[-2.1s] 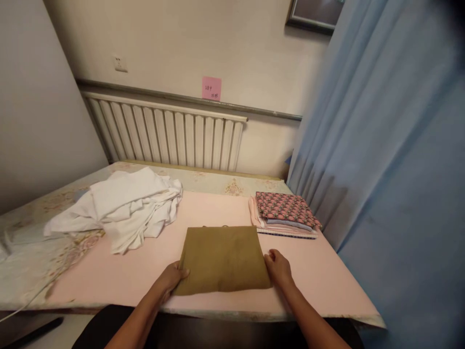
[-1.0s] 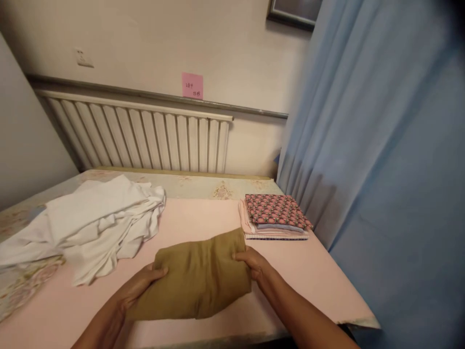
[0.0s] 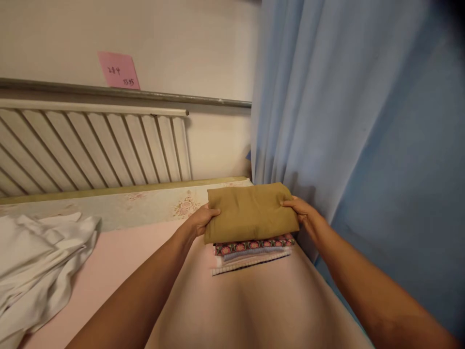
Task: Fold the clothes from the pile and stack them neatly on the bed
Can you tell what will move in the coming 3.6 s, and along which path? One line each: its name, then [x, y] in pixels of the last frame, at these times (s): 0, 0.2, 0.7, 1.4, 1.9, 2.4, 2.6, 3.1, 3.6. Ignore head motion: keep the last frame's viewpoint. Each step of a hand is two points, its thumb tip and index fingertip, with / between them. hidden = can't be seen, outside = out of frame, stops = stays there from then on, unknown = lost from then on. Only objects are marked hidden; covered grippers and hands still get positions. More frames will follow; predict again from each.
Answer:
folded olive-green garment: [251, 212] [247, 225] [250, 223] stops
white trousers: [18, 244] [18, 244] [18, 244] [18, 244] [18, 244] [18, 244] [18, 244] [18, 244] outside
left hand: [223, 213]/[223, 204] [225, 223]/[224, 217] [231, 210]/[227, 198] [240, 228]/[234, 218] [169, 300]/[175, 286] outside outside outside outside
right hand: [279, 205]/[277, 200] [275, 218]/[275, 215] [266, 202]/[265, 193] [248, 221]/[247, 213] [250, 222]/[250, 220] [142, 247]/[147, 243] [80, 270]/[85, 267] [29, 258]/[44, 253] outside

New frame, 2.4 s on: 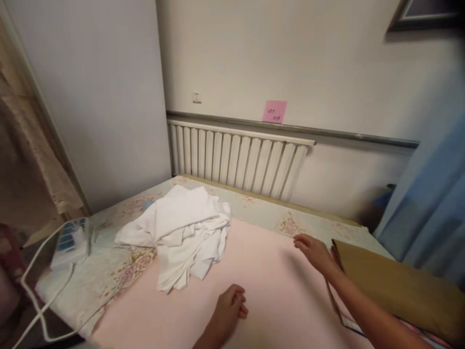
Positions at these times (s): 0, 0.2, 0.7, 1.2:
right hand: [297, 242]/[294, 240] [253, 234]/[251, 233] [217, 211]/[219, 211] [203, 196]/[204, 197]

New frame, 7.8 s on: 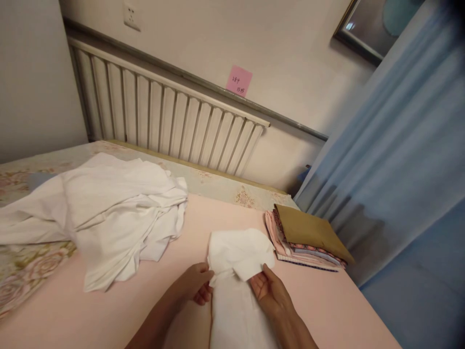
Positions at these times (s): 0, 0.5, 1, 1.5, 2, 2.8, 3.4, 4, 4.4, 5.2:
white trousers: [240, 289] [236, 268] [238, 270] [245, 282] [249, 296] [245, 297] stops
left hand: [217, 272]/[209, 280] [214, 254]/[215, 259] [212, 257]/[210, 258] [214, 279]/[210, 278] [223, 345]/[218, 345] [231, 299]/[226, 276] stops
right hand: [260, 264]/[259, 264] [242, 183]/[241, 182] [264, 238]/[262, 237] [283, 286]/[286, 300] [287, 317]/[287, 323] [268, 313]/[262, 290] [266, 316]/[261, 294] [265, 313]/[261, 293] stops

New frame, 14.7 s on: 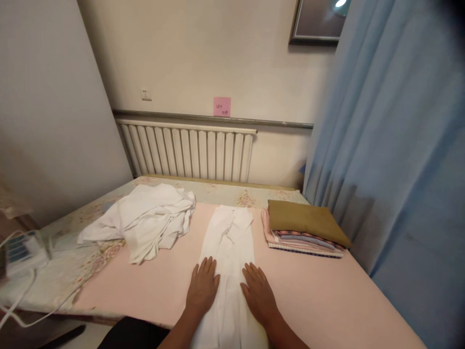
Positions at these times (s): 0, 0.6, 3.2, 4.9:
white trousers: [230, 270] [230, 270] [228, 240] [228, 235]
left hand: [216, 274]/[216, 261] [216, 275]/[216, 261] [239, 214]/[239, 215] [246, 206]/[244, 209]
right hand: [244, 282]/[242, 270] [244, 283]/[242, 270] [238, 271]/[243, 254] unknown

